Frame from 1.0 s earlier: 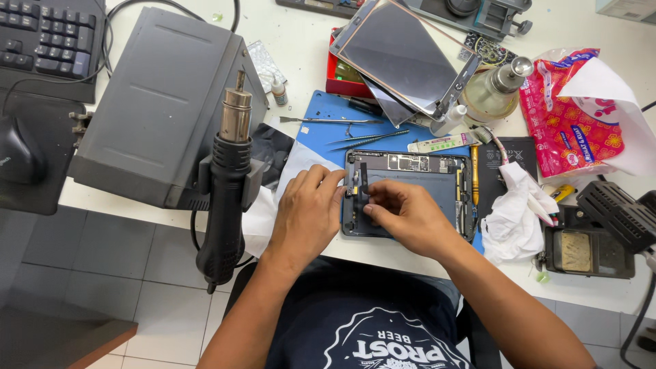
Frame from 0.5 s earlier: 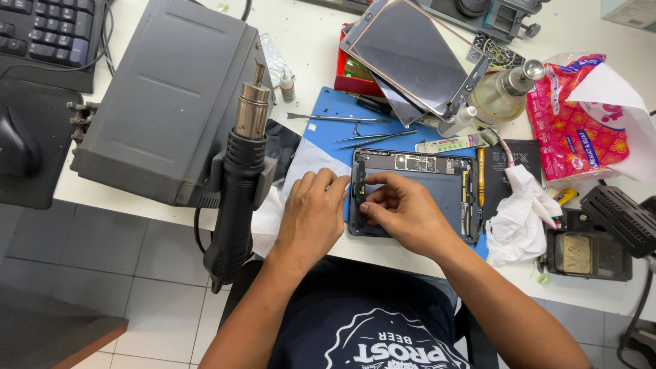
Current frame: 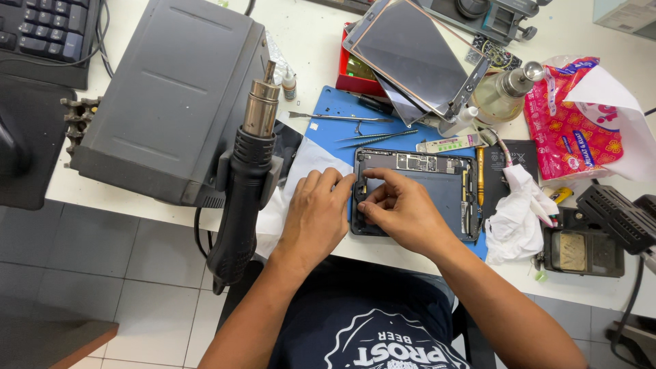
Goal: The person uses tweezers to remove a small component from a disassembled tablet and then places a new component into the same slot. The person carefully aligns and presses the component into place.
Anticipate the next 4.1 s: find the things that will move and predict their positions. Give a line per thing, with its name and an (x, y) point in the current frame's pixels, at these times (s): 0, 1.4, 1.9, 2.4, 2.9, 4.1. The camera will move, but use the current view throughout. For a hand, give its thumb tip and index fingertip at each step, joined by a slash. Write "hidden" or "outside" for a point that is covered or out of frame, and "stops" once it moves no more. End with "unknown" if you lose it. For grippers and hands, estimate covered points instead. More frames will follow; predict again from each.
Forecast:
left hand: (345, 194)/(354, 179) (346, 203)/(358, 186) (345, 202)/(357, 187) (347, 204)/(356, 188) (341, 207)/(354, 189) (361, 205)/(356, 190)
right hand: (367, 206)/(364, 177) (357, 217)/(363, 179) (363, 217)/(359, 180) (365, 213)/(359, 184) (368, 208)/(359, 181) (365, 184)/(358, 177)

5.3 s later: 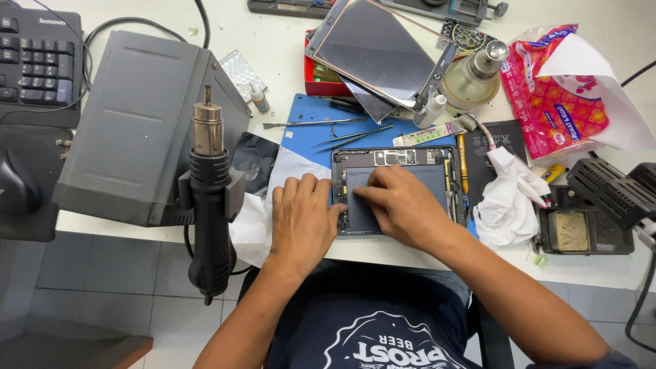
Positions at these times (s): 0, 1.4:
right hand: (370, 197)/(357, 194) (367, 223)/(350, 218)

